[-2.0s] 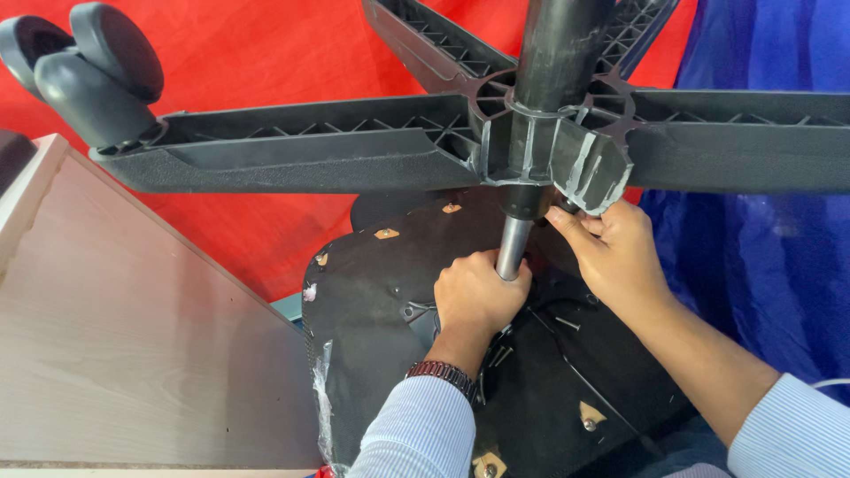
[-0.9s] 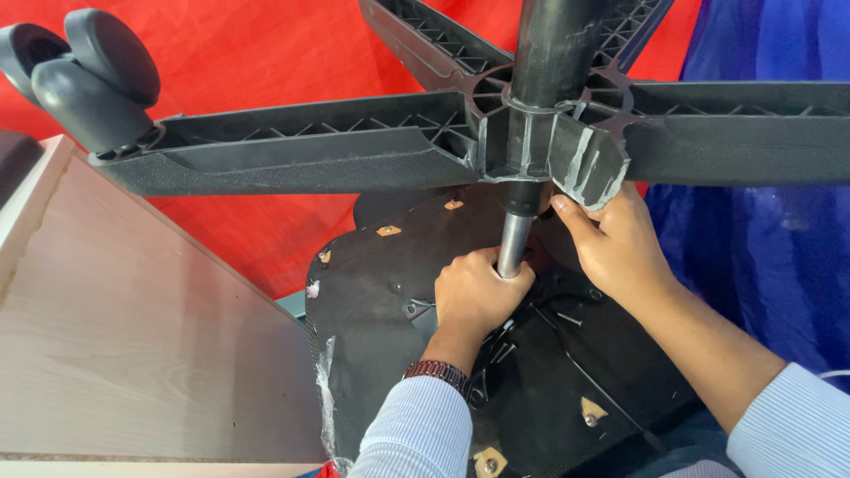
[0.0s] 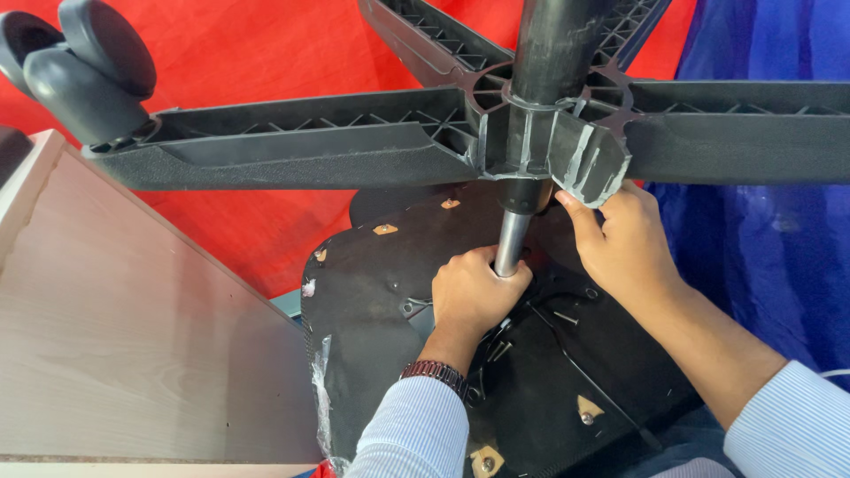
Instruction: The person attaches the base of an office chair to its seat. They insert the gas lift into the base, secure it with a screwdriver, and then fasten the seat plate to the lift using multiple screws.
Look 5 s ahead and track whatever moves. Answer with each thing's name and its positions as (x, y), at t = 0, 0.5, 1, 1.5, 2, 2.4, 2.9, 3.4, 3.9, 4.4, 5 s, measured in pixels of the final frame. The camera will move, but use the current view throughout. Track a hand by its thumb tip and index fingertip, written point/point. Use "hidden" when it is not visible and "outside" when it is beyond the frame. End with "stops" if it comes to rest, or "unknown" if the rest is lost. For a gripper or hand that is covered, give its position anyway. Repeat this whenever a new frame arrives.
right hand: (563, 196)/(563, 183) (569, 193)/(568, 185) (567, 192)/(569, 179) (559, 201)/(575, 181) (574, 193)/(577, 188) (577, 193)/(579, 189) (569, 191)/(569, 190) (558, 200)/(559, 184) (562, 196)/(561, 184) (564, 199)/(562, 184) (558, 202)/(555, 190)

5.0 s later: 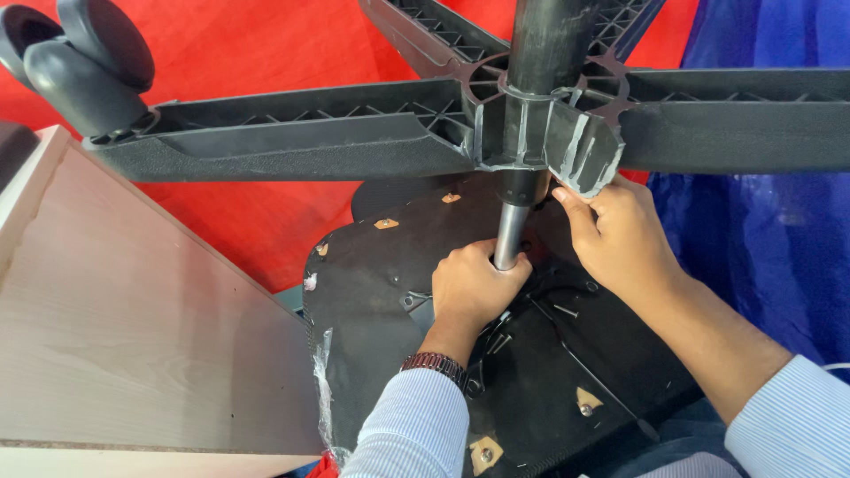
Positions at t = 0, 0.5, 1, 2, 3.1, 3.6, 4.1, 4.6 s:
left hand: (524, 259)/(509, 250) (524, 259)/(509, 255) (523, 259)/(509, 252) (525, 258)/(510, 251) (532, 262)/(515, 256) (478, 289)/(507, 241) (511, 231)/(497, 233) (516, 236)/(496, 219)
right hand: (558, 193)/(555, 181) (570, 190)/(569, 179) (571, 190)/(566, 182) (568, 185)/(569, 183) (638, 226)/(640, 214) (658, 237)/(647, 240) (645, 242)/(624, 239) (644, 245)/(623, 242)

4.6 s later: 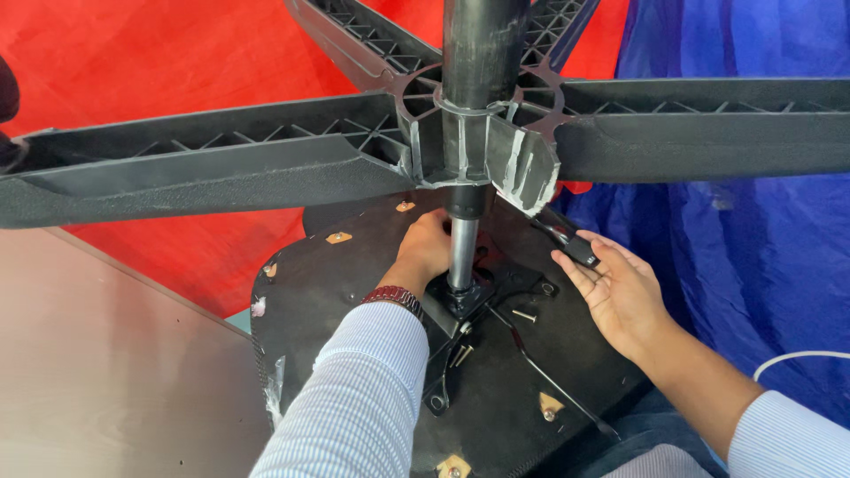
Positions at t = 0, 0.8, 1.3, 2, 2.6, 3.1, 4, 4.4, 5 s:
black-handled screwdriver: (555, 232) (540, 254) stops
left hand: (476, 239)/(457, 222) (466, 238)/(461, 227) (468, 230)/(456, 222) (469, 235)/(456, 234) (466, 229)/(455, 215) (461, 227)/(451, 220) (464, 223)/(454, 220) stops
right hand: (600, 243)/(580, 240) (578, 254)/(553, 248) stops

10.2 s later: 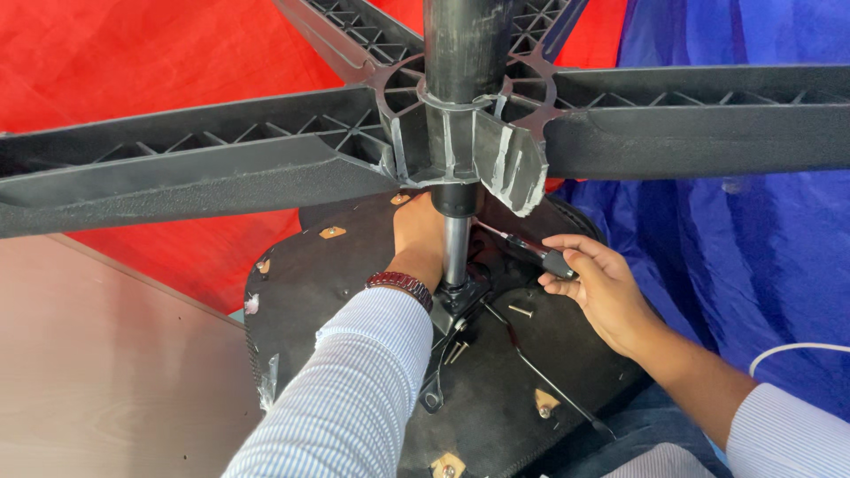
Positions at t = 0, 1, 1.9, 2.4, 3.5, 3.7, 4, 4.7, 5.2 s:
left hand: (457, 210)/(448, 213) (458, 213)/(449, 216) (473, 223)/(447, 220) (470, 224)/(451, 221) (458, 212)/(449, 214) (455, 209)/(447, 212) (457, 210)/(451, 210) (455, 212)/(447, 213) (472, 223)/(449, 215)

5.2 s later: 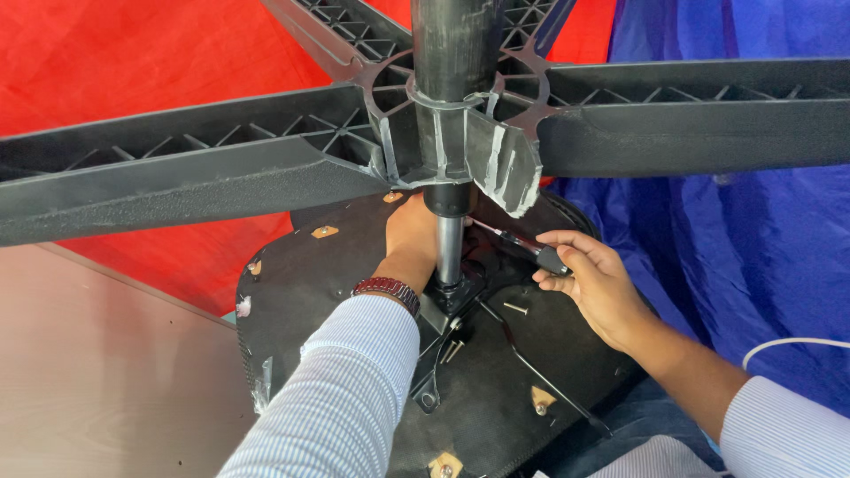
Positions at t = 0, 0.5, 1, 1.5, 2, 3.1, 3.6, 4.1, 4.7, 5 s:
left hand: (465, 222)/(443, 213) (465, 219)/(441, 212) (458, 216)/(440, 212) (465, 217)/(438, 210) (468, 219)/(441, 211) (464, 185)/(454, 189) (465, 208)/(451, 205) (468, 224)/(448, 215) (460, 199)/(455, 194) (460, 206)/(454, 199)

